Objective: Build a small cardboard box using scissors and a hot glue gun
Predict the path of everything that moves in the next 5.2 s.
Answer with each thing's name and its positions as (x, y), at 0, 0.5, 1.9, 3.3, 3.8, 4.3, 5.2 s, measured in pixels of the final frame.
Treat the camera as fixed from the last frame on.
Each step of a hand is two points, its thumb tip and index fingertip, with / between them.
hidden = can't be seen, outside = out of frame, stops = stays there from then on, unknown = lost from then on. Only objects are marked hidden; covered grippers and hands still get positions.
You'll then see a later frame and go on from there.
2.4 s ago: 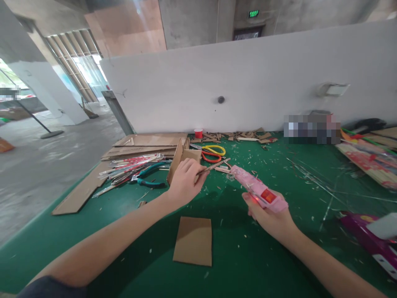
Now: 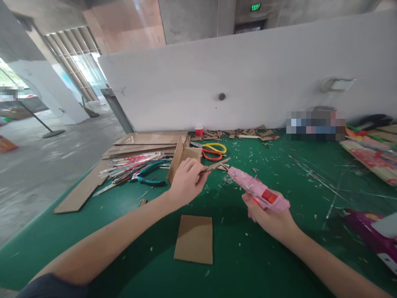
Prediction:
pink hot glue gun: (257, 189) (258, 185) hidden (266, 160) stops
small cardboard panel with printed arrows: (215, 166) (214, 164) (202, 158) (217, 151) (203, 174) (194, 182) (192, 186)
partly built cardboard box: (185, 156) (185, 156) (185, 156) (185, 156) (184, 167) (191, 166) (194, 168)
left hand: (207, 172)/(205, 175) (206, 171)/(203, 175) (202, 161)/(201, 159) (218, 202)/(216, 208) (175, 149)/(178, 152) (185, 154)/(188, 157) (188, 156)/(192, 159)

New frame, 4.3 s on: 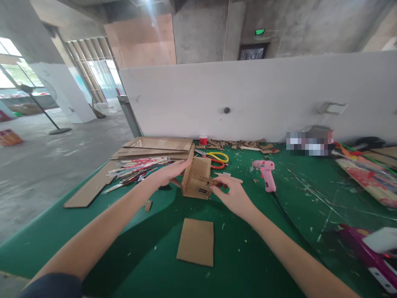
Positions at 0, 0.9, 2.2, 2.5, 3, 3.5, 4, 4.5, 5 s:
left hand: (193, 161)/(194, 163) (196, 162)/(198, 166) (195, 161)/(199, 169) (195, 161)/(198, 169) (195, 162)/(198, 170) (196, 162)/(198, 170) (196, 162)/(198, 171) (192, 165)/(197, 174) (188, 199)/(182, 201)
right hand: (212, 186)/(209, 183) (208, 190)/(204, 191) (208, 192)/(206, 194) (207, 191)/(204, 192) stops

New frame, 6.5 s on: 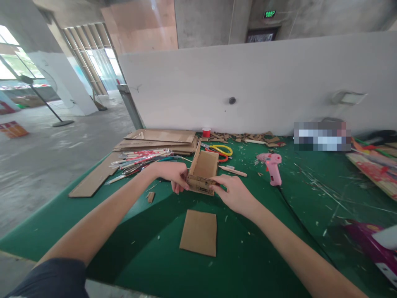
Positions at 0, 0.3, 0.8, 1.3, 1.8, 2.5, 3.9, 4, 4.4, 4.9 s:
small cardboard panel with printed arrows: (202, 185) (201, 185) (203, 184) (203, 184) (203, 184) (203, 184) (208, 179) (212, 172) (227, 156) (214, 148)
partly built cardboard box: (203, 167) (204, 167) (206, 167) (205, 167) (206, 167) (206, 167) (209, 161) (213, 155) (224, 144) (218, 133)
left hand: (190, 191)/(184, 192) (189, 191)/(184, 192) (190, 190)/(185, 191) (190, 190)/(186, 191) (192, 182)/(179, 181) (182, 180)/(176, 185) (194, 180)/(192, 177) (197, 176)/(198, 166) (217, 172)/(208, 137) (210, 161)/(199, 134)
right hand: (211, 185)/(205, 184) (212, 185)/(206, 183) (209, 186)/(204, 185) (209, 187)/(204, 184) (209, 186)/(206, 186) (209, 186)/(208, 188) (213, 184)/(207, 179) (217, 177)/(211, 173) (229, 164)/(223, 158) (216, 158)/(211, 157)

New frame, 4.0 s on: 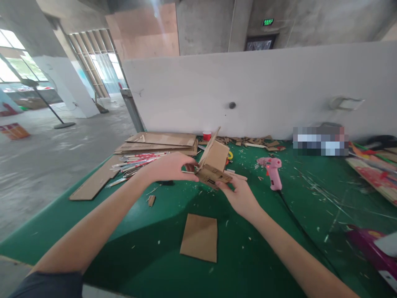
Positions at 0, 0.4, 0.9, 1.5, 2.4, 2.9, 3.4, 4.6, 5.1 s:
small cardboard panel with printed arrows: (213, 176) (227, 160) (215, 153) (199, 149) (200, 154) (196, 148) (190, 141) (205, 168) (205, 168)
partly built cardboard box: (214, 159) (225, 148) (219, 138) (205, 139) (201, 140) (198, 139) (196, 127) (204, 151) (205, 151)
scissors with red and yellow handles: (230, 156) (230, 156) (230, 156) (230, 156) (216, 154) (221, 154) (231, 140) (230, 155) (228, 156)
left hand: (198, 180)/(199, 170) (218, 176)/(209, 142) (211, 165)/(201, 138) (201, 158)/(192, 138) (191, 158)/(195, 138) (192, 155)/(190, 134) (189, 148)/(182, 127) (198, 163)/(198, 154) (197, 162)/(196, 153)
right hand: (218, 181)/(212, 177) (229, 168)/(224, 162) (217, 163)/(212, 161) (201, 156)/(199, 158) (216, 160)/(218, 156) (222, 159)/(225, 157) (223, 146)/(226, 146) (212, 165)/(221, 164) (210, 163)/(219, 164)

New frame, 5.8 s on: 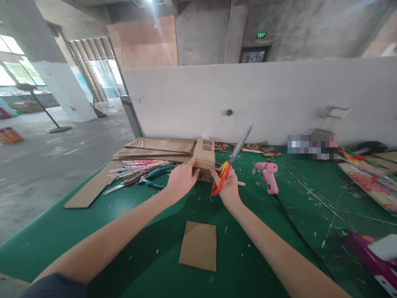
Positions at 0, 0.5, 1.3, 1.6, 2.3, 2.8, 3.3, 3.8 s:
small cardboard panel with printed arrows: (204, 175) (202, 170) (206, 171) (207, 172) (206, 172) (207, 172) (210, 171) (210, 170)
partly built cardboard box: (204, 157) (204, 155) (194, 155) (197, 156) (202, 160) (205, 162) stops
scissors with red and yellow handles: (230, 163) (238, 160) (238, 164) (239, 165) (240, 159) (239, 152) stops
left hand: (197, 169)/(196, 160) (192, 153)/(188, 150) (195, 157)/(192, 151) (196, 159)/(192, 153) (200, 167)/(205, 156) (196, 163)/(203, 158) (211, 183)/(208, 153) (204, 179)/(209, 153)
right hand: (209, 170)/(219, 170) (216, 167)/(223, 167) (220, 170)/(225, 169) (218, 170)/(225, 168) (215, 169)/(225, 166) (212, 165)/(223, 163) (215, 163)/(226, 163) (215, 163)/(226, 163)

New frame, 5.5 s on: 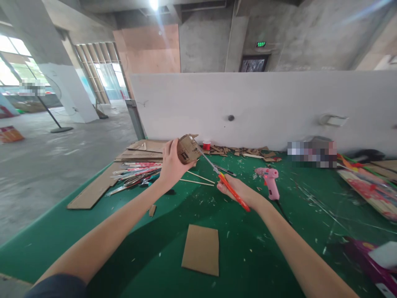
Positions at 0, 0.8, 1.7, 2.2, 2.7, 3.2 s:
small cardboard panel with printed arrows: (189, 149) (191, 153) (195, 155) (196, 157) (199, 159) (202, 163)
partly built cardboard box: (187, 147) (189, 151) (193, 153) (195, 154) (197, 156) (200, 159)
left hand: (194, 161)/(181, 139) (197, 163)/(184, 142) (198, 165)/(186, 143) (199, 167)/(189, 145) (201, 169)/(191, 146) (202, 172)/(193, 149)

